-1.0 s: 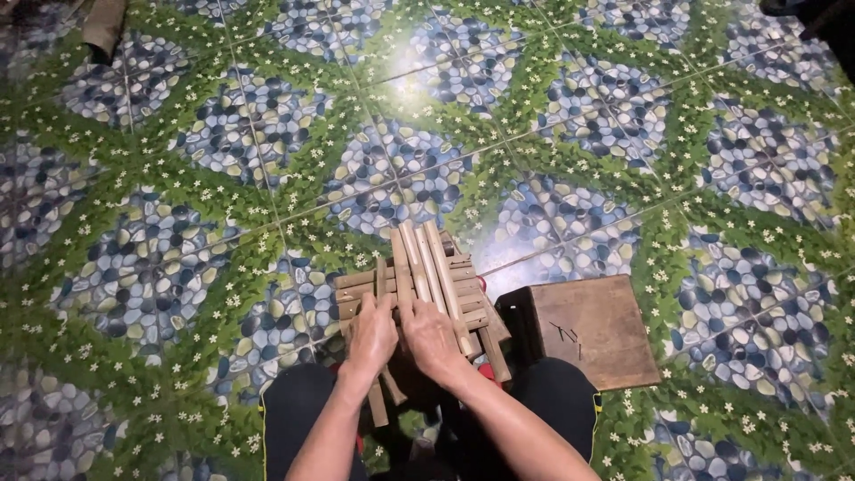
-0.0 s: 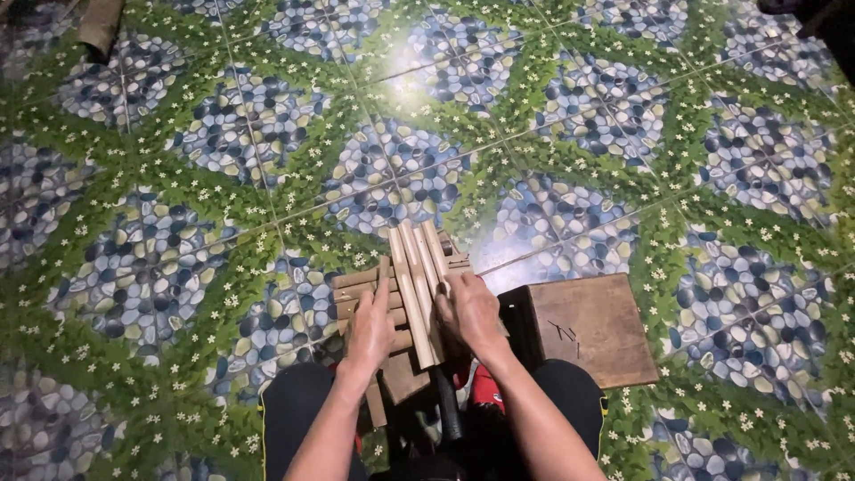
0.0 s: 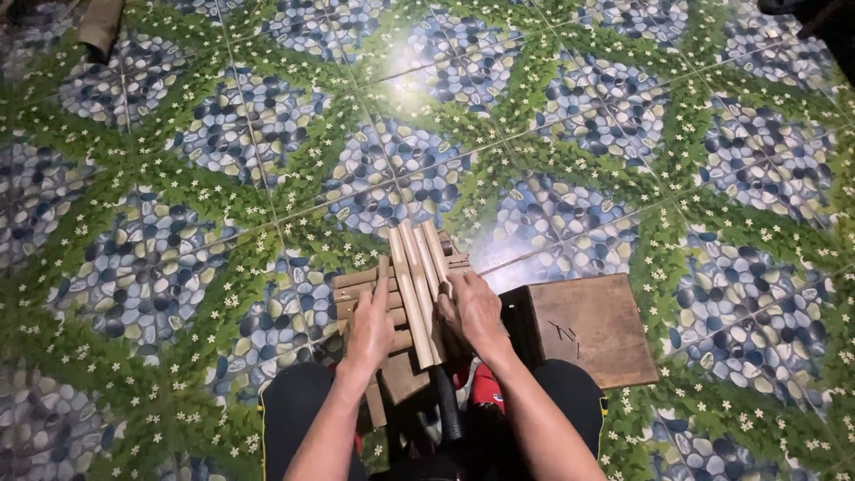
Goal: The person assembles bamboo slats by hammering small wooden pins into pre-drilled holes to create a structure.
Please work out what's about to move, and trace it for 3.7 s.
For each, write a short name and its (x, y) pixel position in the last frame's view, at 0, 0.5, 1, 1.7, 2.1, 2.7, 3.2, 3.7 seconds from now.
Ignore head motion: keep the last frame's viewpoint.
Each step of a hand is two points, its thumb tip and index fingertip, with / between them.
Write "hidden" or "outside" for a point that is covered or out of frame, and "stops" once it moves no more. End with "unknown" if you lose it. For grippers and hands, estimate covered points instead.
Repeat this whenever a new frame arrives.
bundle of bamboo slats: (423, 291) (421, 292) (419, 294) (410, 298) (398, 296) (333, 325) (352, 346) (346, 342)
bamboo slat panel: (399, 302) (399, 302) (399, 302) (399, 302) (417, 298) (410, 309) stops
left hand: (382, 316)/(385, 281) (394, 311)/(389, 280) (408, 317)/(384, 284) (432, 318)/(405, 285) (416, 334)/(397, 288) (350, 354)/(342, 330) (368, 376)/(359, 344) (366, 370)/(357, 329)
right hand: (444, 297)/(449, 281) (445, 300)/(452, 289) (432, 309)/(438, 289) (414, 320)/(417, 289) (428, 301)/(434, 291) (467, 329)/(490, 295) (464, 332)/(477, 288) (436, 389)/(457, 345)

